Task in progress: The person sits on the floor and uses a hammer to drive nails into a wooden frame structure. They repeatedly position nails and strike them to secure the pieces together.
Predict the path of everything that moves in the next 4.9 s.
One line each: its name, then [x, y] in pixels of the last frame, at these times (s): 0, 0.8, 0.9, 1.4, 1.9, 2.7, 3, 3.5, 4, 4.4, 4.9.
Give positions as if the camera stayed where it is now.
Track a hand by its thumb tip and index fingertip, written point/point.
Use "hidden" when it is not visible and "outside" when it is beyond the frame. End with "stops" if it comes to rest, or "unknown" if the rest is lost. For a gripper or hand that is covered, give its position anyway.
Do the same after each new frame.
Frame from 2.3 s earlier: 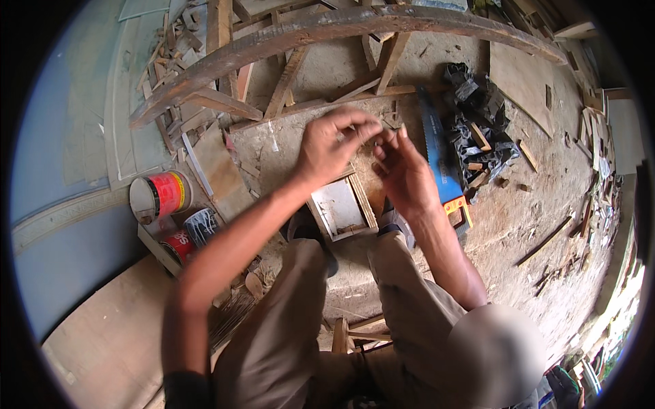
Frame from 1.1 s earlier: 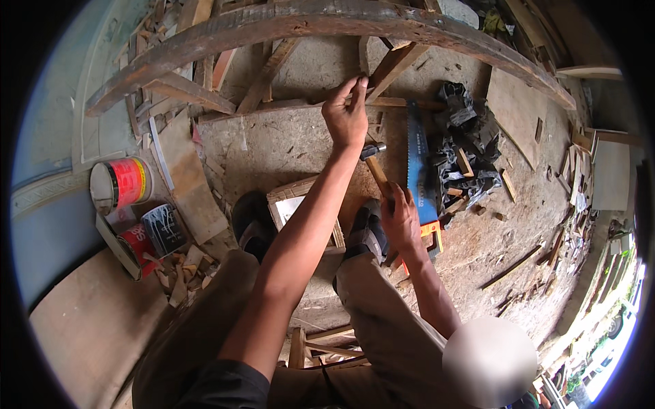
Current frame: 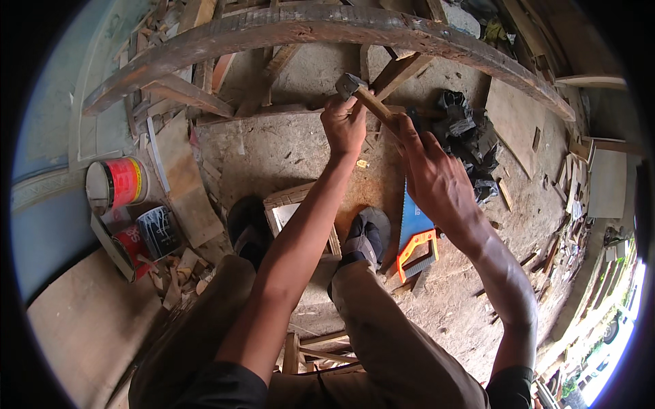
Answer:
claw hammer with wooden handle: [381, 111] [383, 106] [382, 114] [379, 114] [373, 108] [376, 107] [375, 114] [404, 137] [370, 118] [386, 115] [354, 125]
left hand: [367, 95]/[365, 91] [365, 93]/[361, 85] [366, 95]/[361, 87] [369, 89]/[366, 92] [369, 90]/[365, 85] [371, 103]/[366, 89] [371, 99]/[363, 89] [376, 104]/[365, 98] [356, 100]/[356, 96] [370, 118]/[359, 94] [372, 114]/[356, 97]
right hand: [410, 158]/[405, 115] [408, 151]/[406, 111] [409, 157]/[407, 118] [406, 160]/[404, 119] [409, 163]/[402, 110] [401, 156]/[397, 112] [399, 159]/[398, 116] [431, 180]/[432, 145] [406, 177]/[403, 120] [412, 170]/[413, 119] [400, 181]/[388, 121]

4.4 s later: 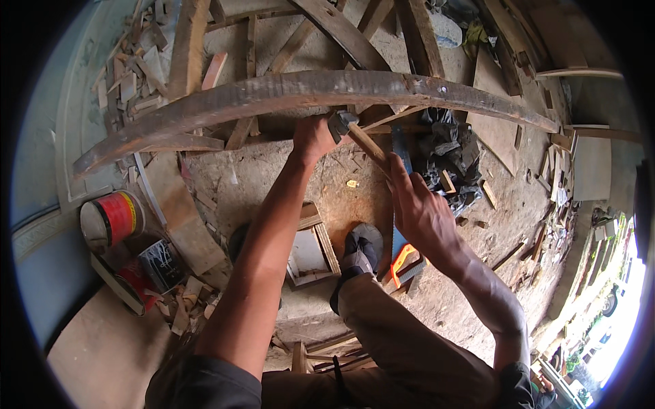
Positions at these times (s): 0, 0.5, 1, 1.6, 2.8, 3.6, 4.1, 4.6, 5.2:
claw hammer with wooden handle: [372, 151] [343, 168] [369, 147] [326, 184] [355, 193] [361, 196] stops
small metal nail: hidden hidden hidden hidden hidden hidden hidden [347, 186] [290, 132]
left hand: [352, 137]/[340, 114] [354, 133]/[336, 117] [349, 125]/[333, 110] [352, 130]/[334, 106] [298, 159]/[300, 131] [279, 179]/[278, 172] [289, 188]/[290, 183] [341, 196]/[343, 182] [291, 135]/[288, 133]
right hand: [399, 197]/[398, 152] [389, 212]/[376, 162] [392, 192]/[395, 152] [374, 221]/[360, 178] [366, 219]/[374, 204] [444, 147]/[446, 143] [478, 144]/[482, 140] [362, 185]/[357, 179] [369, 201]/[376, 186]

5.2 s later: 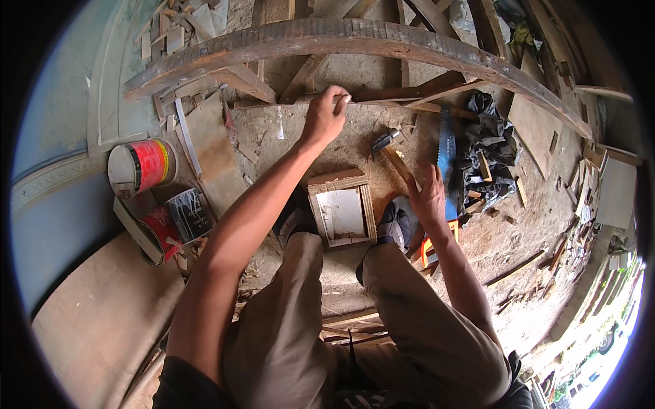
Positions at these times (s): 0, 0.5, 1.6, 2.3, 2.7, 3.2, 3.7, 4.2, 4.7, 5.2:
claw hammer with wooden handle: [402, 169] [400, 169] [401, 150] [397, 150] [398, 149] [379, 120] [379, 119] [377, 122] [375, 120] [389, 117]
right hand: [413, 176]/[422, 162] [401, 181]/[411, 166] [403, 167]/[405, 164] [400, 166]/[403, 163] [400, 166]/[403, 164] [387, 141]/[391, 135] [387, 141]/[393, 132] [387, 143]/[392, 132] [388, 142]/[393, 134] [396, 140]/[400, 134]

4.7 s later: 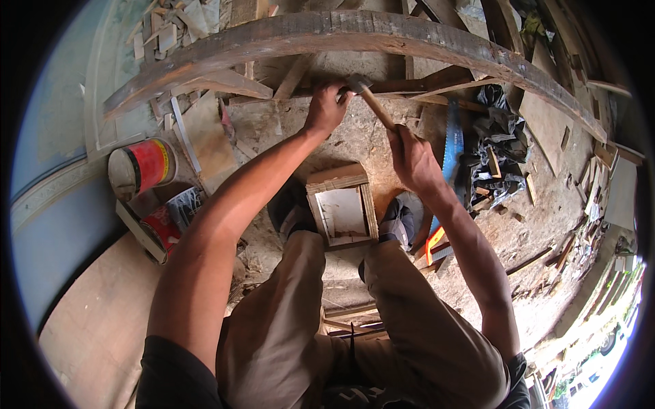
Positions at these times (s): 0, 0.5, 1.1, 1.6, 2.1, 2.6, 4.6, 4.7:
claw hammer with wooden handle: [380, 112] [393, 111] [384, 110] [382, 107] [385, 107] [392, 101] [381, 98] [382, 96]
left hand: [354, 92]/[352, 85] [351, 93]/[355, 85] [348, 98]/[355, 89] [350, 97]/[354, 89] [340, 108]/[338, 74] [339, 112]/[338, 74] [318, 103]/[322, 64] [319, 103]/[324, 64]
right hand: [393, 137]/[398, 128] [401, 136]/[406, 129] [394, 134]/[399, 125] [394, 134]/[398, 126] [393, 134]/[399, 121] [399, 133]/[405, 114] [396, 120]/[408, 114] [397, 119]/[409, 114]

